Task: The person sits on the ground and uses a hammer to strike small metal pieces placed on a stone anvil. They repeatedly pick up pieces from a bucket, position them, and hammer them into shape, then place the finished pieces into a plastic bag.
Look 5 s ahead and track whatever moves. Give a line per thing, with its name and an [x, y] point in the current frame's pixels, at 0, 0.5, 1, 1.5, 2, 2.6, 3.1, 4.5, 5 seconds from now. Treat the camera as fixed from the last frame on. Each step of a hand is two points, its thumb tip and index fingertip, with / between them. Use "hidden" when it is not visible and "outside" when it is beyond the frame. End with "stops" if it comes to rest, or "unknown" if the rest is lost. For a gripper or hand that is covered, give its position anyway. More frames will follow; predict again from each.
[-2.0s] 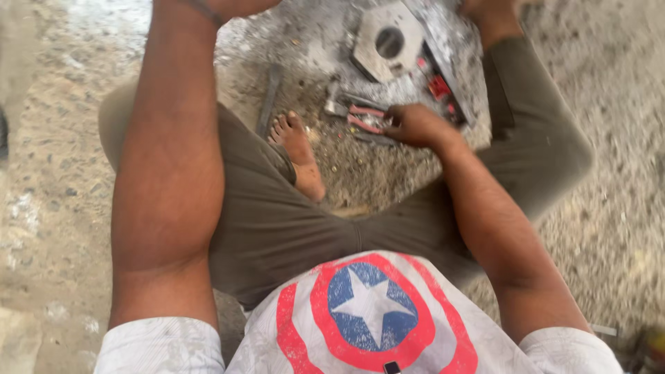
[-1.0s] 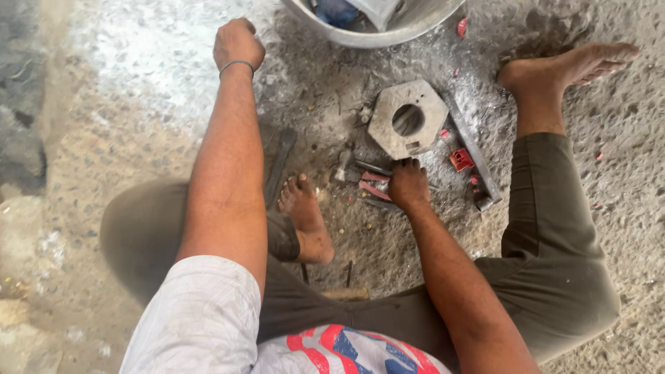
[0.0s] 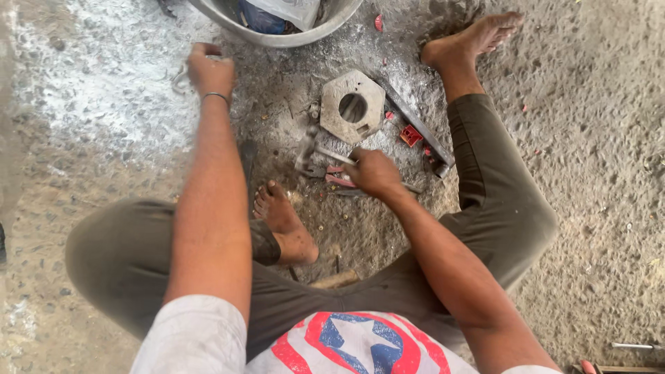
metal ball-peen hammer: [335, 156] [373, 150] [370, 146] [356, 121] [351, 118] [363, 111] [355, 123] [361, 122] [362, 116]
small dark metal stem with brass end: [216, 58] [279, 92] [315, 105] [329, 110] [335, 115] [330, 114] [331, 115] [336, 117] [334, 112]
left hand: [226, 57]/[221, 46] [284, 93]/[280, 84] [319, 103]/[320, 93] [327, 112]/[323, 106] [327, 114]/[326, 106] [317, 114]/[322, 100] [321, 113]/[321, 106] [333, 118]/[328, 112] [329, 114]/[325, 109]
right hand: [343, 166]/[349, 165] [370, 156]/[381, 165] [364, 151]/[373, 168] [356, 130]/[362, 147] [355, 127]/[360, 144] [362, 117]/[363, 134] [353, 132]/[350, 143] [360, 134]/[360, 147] [357, 121]/[360, 138]

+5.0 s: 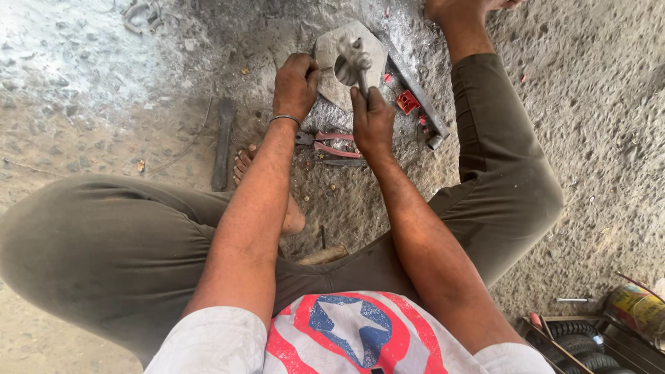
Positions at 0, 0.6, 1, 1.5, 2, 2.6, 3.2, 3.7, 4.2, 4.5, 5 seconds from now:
metal ball-peen hammer: [362, 79] [346, 82] [346, 86] [348, 93] [357, 84] [368, 76] [390, 76] [378, 76] [355, 75] [352, 78] [342, 86]
small dark metal stem with brass end: [324, 69] [318, 69] [319, 72] [320, 76] [322, 74] [345, 53] [356, 86] [352, 83] [321, 66] stops
left hand: [319, 71]/[314, 65] [321, 68]/[314, 65] [320, 70]/[314, 66] [319, 75]/[314, 69] [317, 77]/[313, 70] [347, 72]/[348, 65] [353, 88]/[350, 79] [349, 82]/[344, 78] [317, 66]/[316, 61] [318, 70]/[315, 60] [314, 64]/[314, 59]
right hand: [351, 83]/[353, 103] [342, 92]/[341, 107] [342, 95]/[341, 108] [341, 96]/[343, 113] [348, 89]/[349, 110] [353, 83]/[356, 83] [369, 73]/[368, 78] [359, 76]/[356, 79] [347, 83]/[353, 104] [348, 86]/[350, 105] [336, 93]/[341, 108]

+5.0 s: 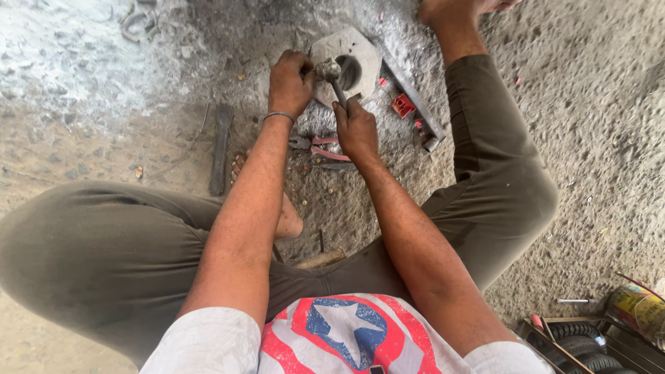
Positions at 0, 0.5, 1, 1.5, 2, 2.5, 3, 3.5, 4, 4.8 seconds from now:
metal ball-peen hammer: [338, 90] [342, 89] [344, 85] [348, 78] [336, 89] [335, 93] [341, 87] [350, 78] [354, 79] [349, 77]
right hand: [332, 97]/[337, 112] [338, 99]/[340, 114] [338, 95]/[343, 112] [343, 89]/[345, 104] [332, 96]/[339, 108] [330, 98]/[336, 111] [335, 94]/[340, 109] [345, 89]/[347, 107] [345, 86]/[348, 105] [343, 82]/[341, 92]

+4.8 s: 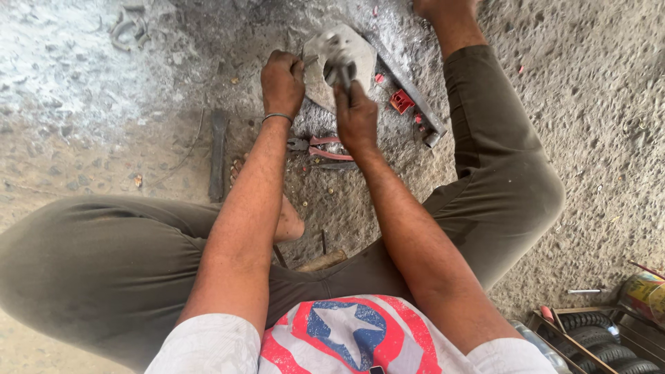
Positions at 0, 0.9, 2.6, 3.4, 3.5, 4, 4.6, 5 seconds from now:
metal ball-peen hammer: [344, 75] [324, 131] [336, 133] stops
small dark metal stem with brass end: [310, 60] [291, 72] [352, 76] [350, 68] [349, 69] [349, 72] [348, 75] [350, 60]
left hand: [301, 59]/[299, 58] [305, 75]/[298, 65] outside [313, 15]/outside [313, 16]/outside [308, 23]/outside [291, 33]/[292, 21] [311, 48]/[320, 33]
right hand: [339, 80]/[337, 90] [325, 140]/[338, 140] [351, 87]/[356, 86] [343, 85]/[348, 85] [344, 81]/[350, 81] [342, 85]/[350, 83] [342, 85]/[350, 83] [355, 68]/[363, 70]

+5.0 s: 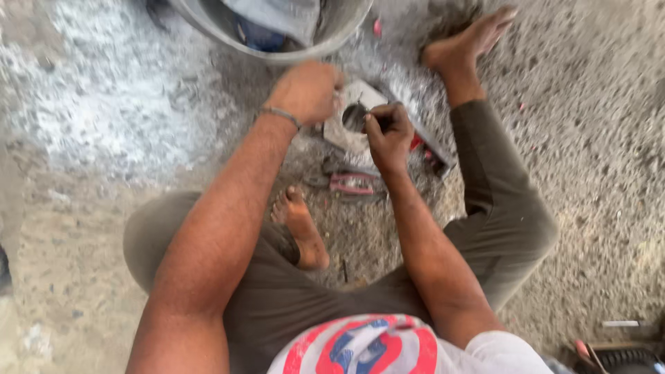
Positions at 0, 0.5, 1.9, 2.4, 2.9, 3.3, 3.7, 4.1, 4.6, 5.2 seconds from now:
metal ball-peen hammer: [353, 170] [353, 170] [353, 170] [353, 170] [353, 170] [353, 170] [353, 170] [350, 168] [344, 175] [363, 137]
small dark metal stem with brass end: [365, 108] [379, 101] [378, 114] [374, 118] [369, 135] hidden hidden hidden hidden hidden
small dark metal stem: hidden hidden hidden hidden hidden hidden hidden [317, 119] [328, 119] [333, 120]
left hand: [331, 101]/[338, 89] [372, 107]/[374, 99] [338, 99]/[335, 83] [321, 63]/[312, 47] unknown
right hand: [369, 115]/[376, 116] [379, 110]/[384, 104] [369, 116]/[376, 106] [366, 114]/[371, 108] [366, 146]/[369, 141] [374, 171]/[377, 162] [360, 181]/[364, 173] [359, 177]/[358, 159] [345, 180]/[349, 185] [367, 148]/[373, 160]

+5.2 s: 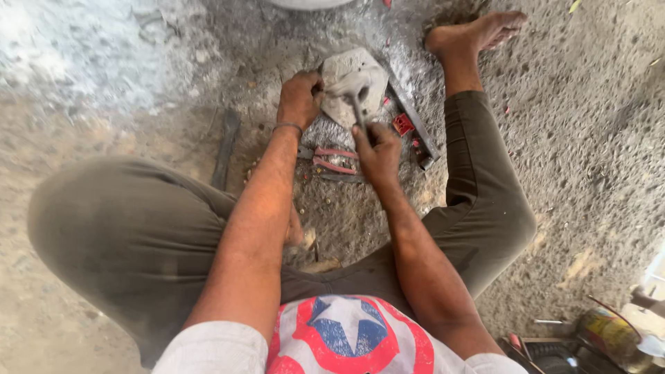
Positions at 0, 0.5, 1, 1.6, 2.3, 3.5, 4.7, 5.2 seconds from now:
metal ball-peen hammer: [357, 110] [355, 108] [352, 105] [379, 95] [345, 116] [346, 111] [360, 106] [369, 96]
small dark metal stem: [324, 90] [327, 92] [326, 94] [315, 86] [311, 83] [320, 89] [325, 92] [325, 92]
left hand: [323, 93]/[321, 82] [322, 92]/[320, 84] [320, 93]/[318, 83] [312, 89]/[315, 75] [311, 85]/[313, 73] [321, 97]/[318, 88] [313, 90]/[317, 81] [322, 92]/[318, 84]
right hand: [357, 125]/[361, 139] [351, 118]/[355, 132] [349, 117]/[348, 132] [366, 108]/[360, 117] [341, 118]/[343, 127] [341, 120]/[344, 136] [348, 113]/[348, 122] [356, 107]/[357, 126]

